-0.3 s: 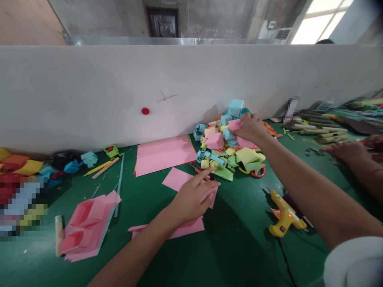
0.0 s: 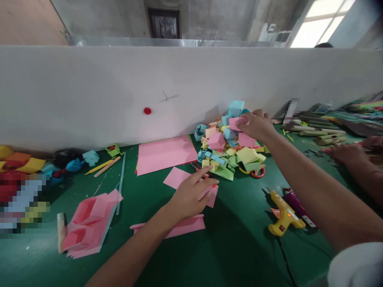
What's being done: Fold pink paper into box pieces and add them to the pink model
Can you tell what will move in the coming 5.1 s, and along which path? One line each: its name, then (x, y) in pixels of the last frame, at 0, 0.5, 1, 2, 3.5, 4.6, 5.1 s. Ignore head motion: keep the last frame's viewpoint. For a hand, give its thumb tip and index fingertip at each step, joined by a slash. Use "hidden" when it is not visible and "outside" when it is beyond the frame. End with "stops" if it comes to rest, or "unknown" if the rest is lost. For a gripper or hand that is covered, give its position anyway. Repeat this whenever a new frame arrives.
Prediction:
small pink paper box: (237, 124) (239, 122) (238, 123) (232, 119) (200, 127) stops
left hand: (209, 191)/(218, 184) (208, 191)/(218, 183) (209, 191)/(218, 185) (207, 192)/(216, 185) (154, 229)/(164, 216) (153, 236)/(166, 224) (152, 237)/(166, 225)
right hand: (237, 125)/(242, 117) (245, 128)/(242, 116) (241, 128)/(244, 117) (243, 120)/(241, 112) (227, 130)/(230, 115) (218, 122)/(220, 124) (222, 124)/(221, 124)

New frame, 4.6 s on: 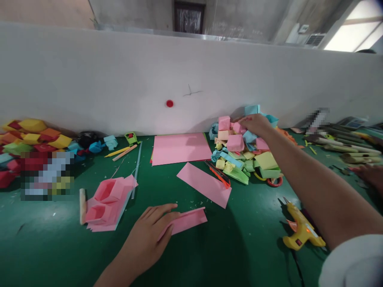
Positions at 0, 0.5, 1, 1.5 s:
folded pink paper strip: (180, 222) (180, 222) (177, 226) (185, 215)
left hand: (167, 223)/(180, 214) (166, 223)/(180, 214) (167, 227)/(177, 221) (168, 224)/(185, 212)

